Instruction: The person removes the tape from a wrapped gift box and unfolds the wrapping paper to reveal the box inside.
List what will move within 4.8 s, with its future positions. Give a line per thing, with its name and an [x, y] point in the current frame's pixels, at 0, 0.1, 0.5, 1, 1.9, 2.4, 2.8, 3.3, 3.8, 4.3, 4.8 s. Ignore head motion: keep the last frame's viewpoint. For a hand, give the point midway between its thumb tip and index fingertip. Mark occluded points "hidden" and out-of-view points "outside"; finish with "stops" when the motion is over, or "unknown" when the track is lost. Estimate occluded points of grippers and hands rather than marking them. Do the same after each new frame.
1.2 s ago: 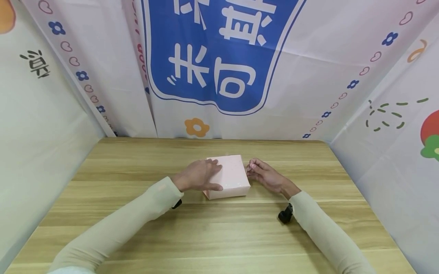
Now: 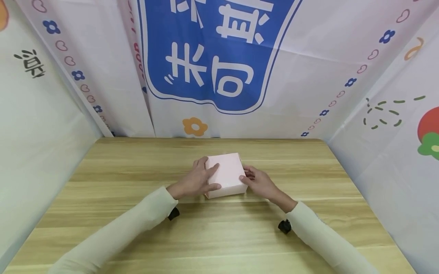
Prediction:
pink and white wrapping paper: [226, 174] [225, 174] [226, 174] [225, 174] [226, 172] [226, 170] [226, 168] [226, 167] [226, 167] [226, 197] [226, 201]
left hand: [213, 175] [210, 173] [204, 188] [203, 190] [199, 194] [204, 181] [203, 179] [195, 172] [191, 175] [195, 202] [200, 191]
right hand: [234, 172] [233, 173] [234, 182] [234, 183] [244, 187] [238, 176] [240, 173] [247, 168] [254, 172] [247, 190] [243, 188]

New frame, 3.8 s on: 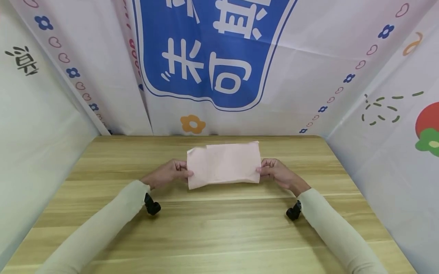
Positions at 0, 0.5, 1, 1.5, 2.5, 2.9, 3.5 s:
pink and white wrapping paper: [224, 164] [224, 195] [224, 199] [224, 195] [222, 197] [220, 200] [226, 201]
left hand: [189, 173] [193, 200] [198, 189] [198, 177] [201, 174] [199, 176] [199, 176]
right hand: [252, 170] [246, 188] [241, 186] [235, 175] [233, 170] [237, 175] [240, 172]

